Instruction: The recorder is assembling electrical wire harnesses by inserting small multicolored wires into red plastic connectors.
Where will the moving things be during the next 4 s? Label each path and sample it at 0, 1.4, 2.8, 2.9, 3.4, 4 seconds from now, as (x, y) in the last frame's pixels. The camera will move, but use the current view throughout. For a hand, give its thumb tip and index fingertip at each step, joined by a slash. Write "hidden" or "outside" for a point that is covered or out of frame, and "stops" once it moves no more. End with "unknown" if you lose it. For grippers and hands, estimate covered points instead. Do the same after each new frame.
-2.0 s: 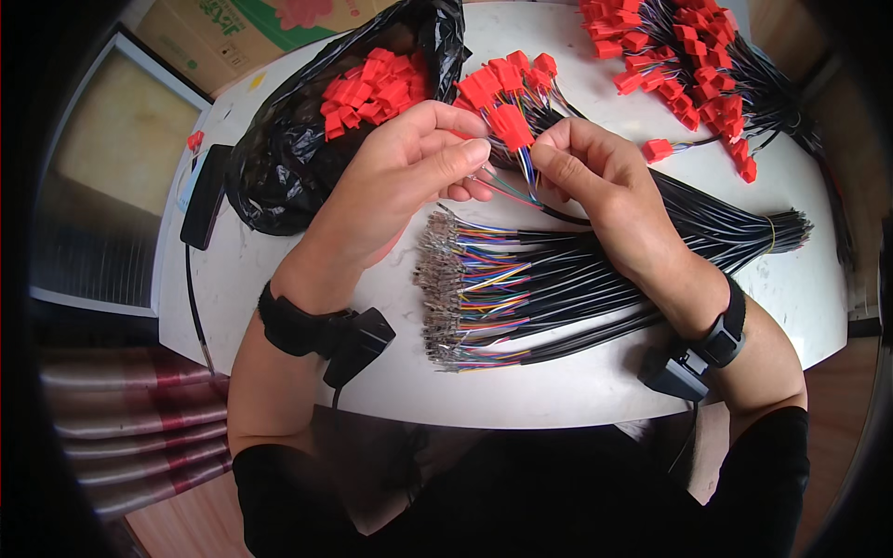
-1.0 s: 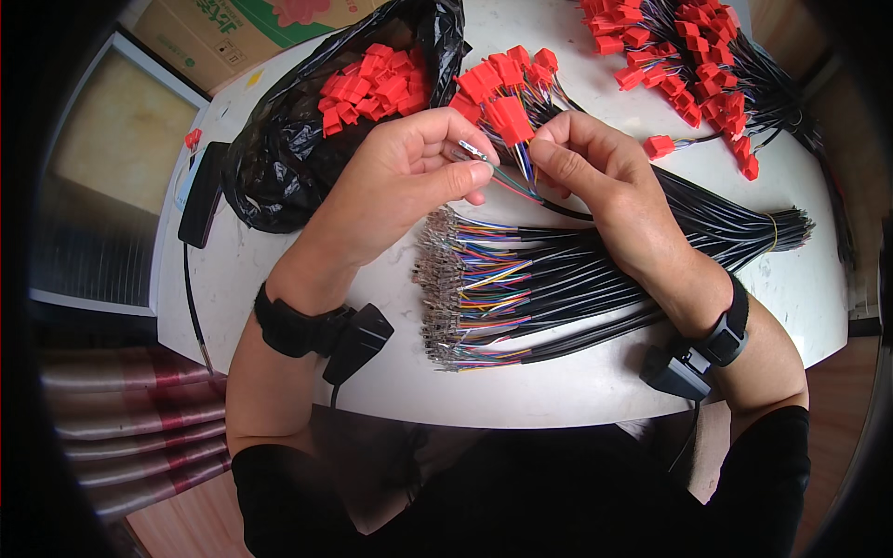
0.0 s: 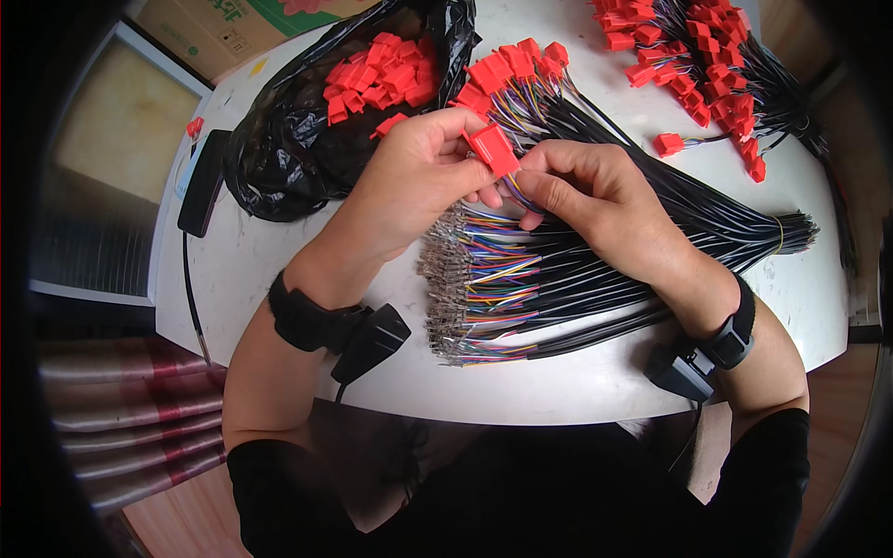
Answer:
red plastic connector with attached multicolored wire cable: (494, 151) (494, 131) (500, 146) (498, 143) (492, 135) (488, 139)
left hand: (506, 168)/(507, 156) (497, 143)/(498, 100) (500, 157)/(510, 130) (496, 153)/(506, 126) (485, 134)/(495, 115) (473, 140)/(490, 112)
right hand: (523, 178)/(516, 197) (534, 154)/(529, 161) (535, 162)/(530, 167) (536, 164)/(531, 169) (543, 161)/(542, 172) (546, 181)/(548, 191)

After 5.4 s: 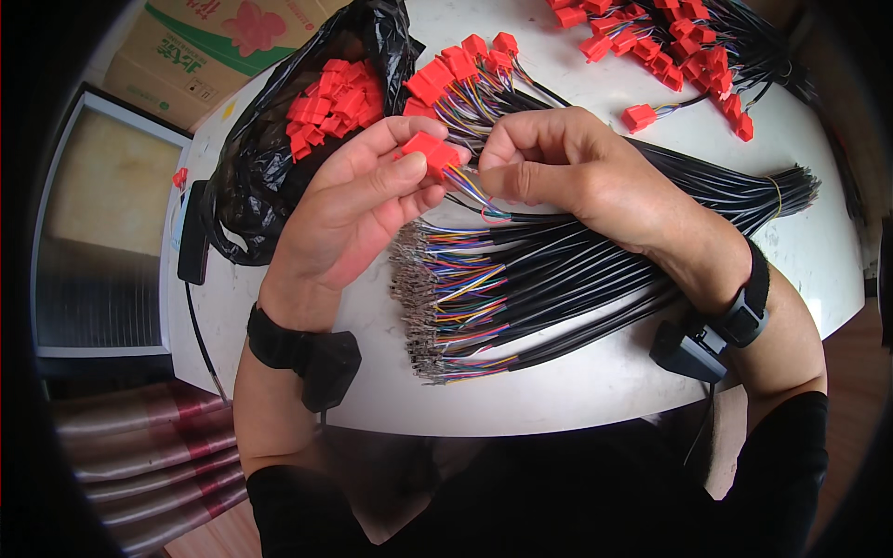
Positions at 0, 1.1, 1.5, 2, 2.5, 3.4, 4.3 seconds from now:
red plastic connector with attached multicolored wire cable: (433, 155) (450, 164) (449, 159) (451, 151) (468, 124) (464, 154) (463, 165)
left hand: (413, 156)/(436, 126) (439, 170)/(470, 138) (438, 163)/(464, 130) (440, 168)/(460, 122) (436, 171)/(451, 148) (457, 165)/(459, 131) (461, 171)/(464, 140)
right hand: (495, 187)/(496, 192) (490, 192)/(491, 210) (489, 184)/(490, 201) (489, 172)/(491, 192) (501, 152)/(500, 164) (485, 177)/(486, 166) (492, 176)/(485, 163)

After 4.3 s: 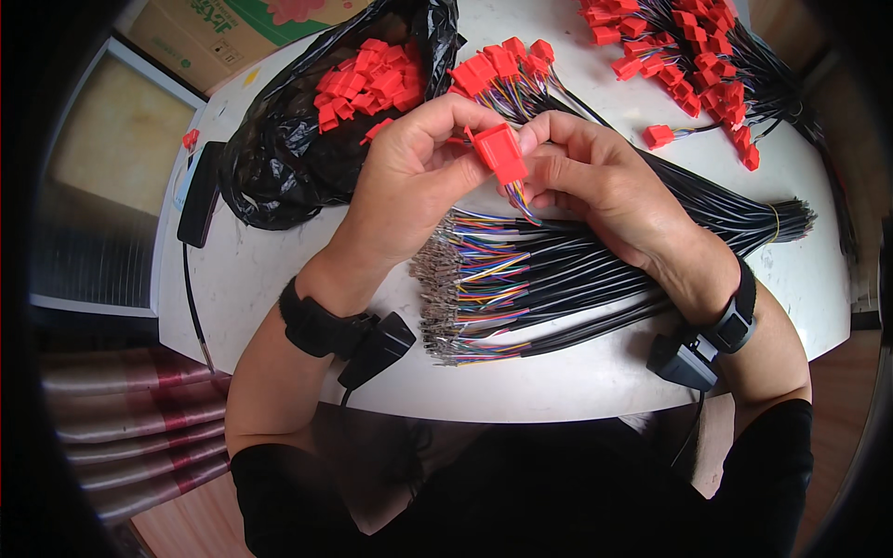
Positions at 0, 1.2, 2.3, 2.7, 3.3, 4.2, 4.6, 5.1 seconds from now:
red plastic connector with attached multicolored wire cable: (501, 153) (488, 155) (488, 149) (482, 141) (478, 145) stops
left hand: (500, 158)/(506, 131) (489, 156)/(495, 130) (487, 159)/(504, 123) (485, 157)/(500, 105) (487, 147)/(499, 121) (494, 149)/(497, 143) (495, 154)/(509, 136) (499, 153)/(513, 139)

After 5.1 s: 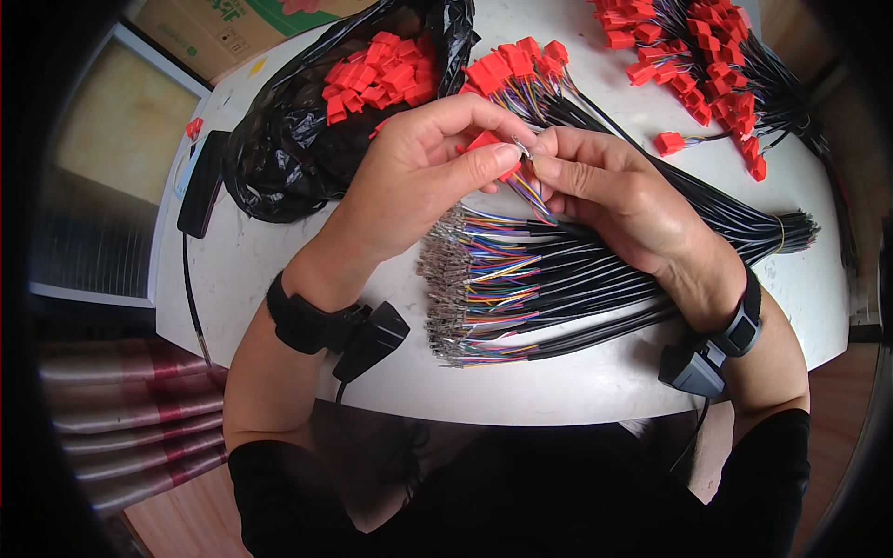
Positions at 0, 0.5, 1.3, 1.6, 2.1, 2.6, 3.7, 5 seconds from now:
left hand: (514, 153)/(529, 140) (506, 146)/(521, 139) (504, 169)/(515, 127) (493, 165)/(500, 127) (489, 169)/(501, 126) (491, 179)/(502, 124) (487, 172)/(503, 125) (505, 160)/(525, 124)
right hand: (545, 160)/(533, 172) (534, 166)/(526, 169) (542, 164)/(541, 168) (545, 177)/(548, 184) (554, 188)/(559, 194) (548, 194)/(552, 198) (557, 189)/(565, 189) (532, 182)/(529, 192)

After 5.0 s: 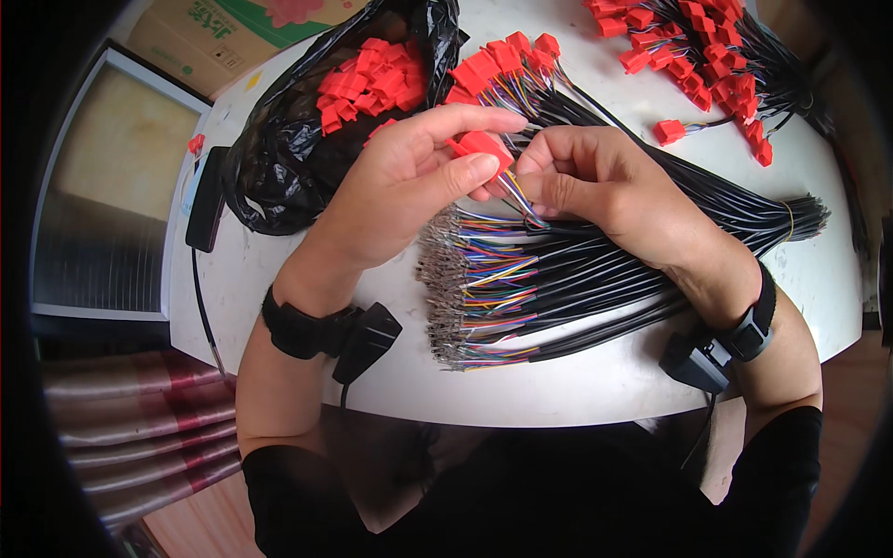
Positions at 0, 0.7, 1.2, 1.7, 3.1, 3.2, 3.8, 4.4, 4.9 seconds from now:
left hand: (493, 162)/(515, 123) (492, 158)/(507, 114) (481, 159)/(504, 114) (482, 162)/(504, 115) (489, 162)/(508, 113) (488, 161)/(506, 112) (500, 169)/(522, 114) (483, 161)/(504, 108) (488, 152)/(506, 115)
right hand: (522, 182)/(522, 192) (531, 172)/(528, 174) (536, 167)/(529, 171) (536, 171)/(531, 176) (534, 169)/(529, 178) (531, 169)/(531, 179) (538, 148)/(532, 166) (540, 147)/(531, 138) (536, 141)/(529, 134)

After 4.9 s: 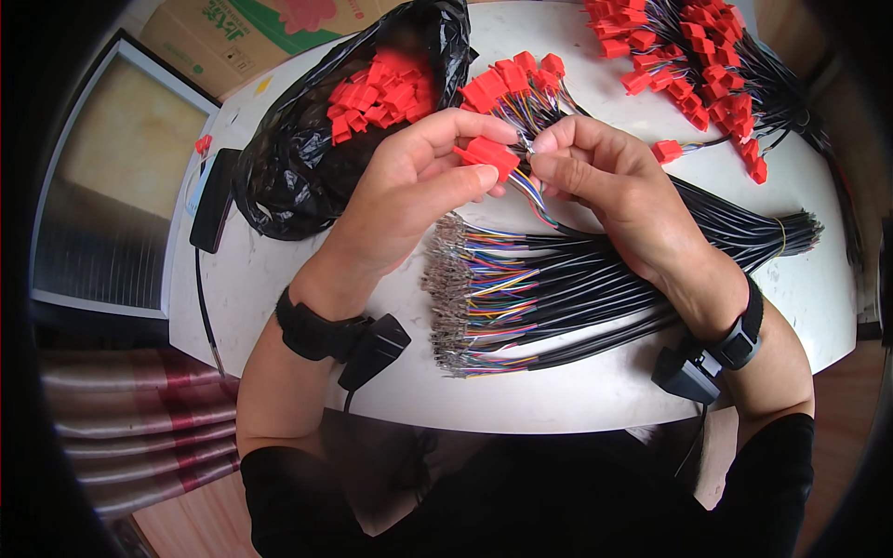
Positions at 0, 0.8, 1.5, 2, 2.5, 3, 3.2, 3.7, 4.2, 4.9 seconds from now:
red plastic connector with attached multicolored wire cable: (490, 158) (487, 189) (485, 175) (481, 168) (479, 168) (480, 170) (481, 170) (491, 185) (481, 159) (487, 159)
left hand: (495, 170)/(513, 135) (505, 171)/(502, 176) (495, 198)/(510, 164) (485, 182)/(501, 153) (472, 186)/(494, 150) (478, 187)/(498, 151) (474, 188)/(498, 152) (497, 204)/(514, 162) (489, 176)/(510, 140) (499, 173)/(515, 131)
right hand: (541, 160)/(534, 154) (525, 197)/(533, 193) (537, 186)/(536, 193) (550, 199)/(557, 207) (549, 203)/(552, 205) (545, 203)/(559, 204) (552, 202)/(558, 207) (543, 221)/(541, 227) (532, 196)/(530, 191) (539, 185)/(534, 190)

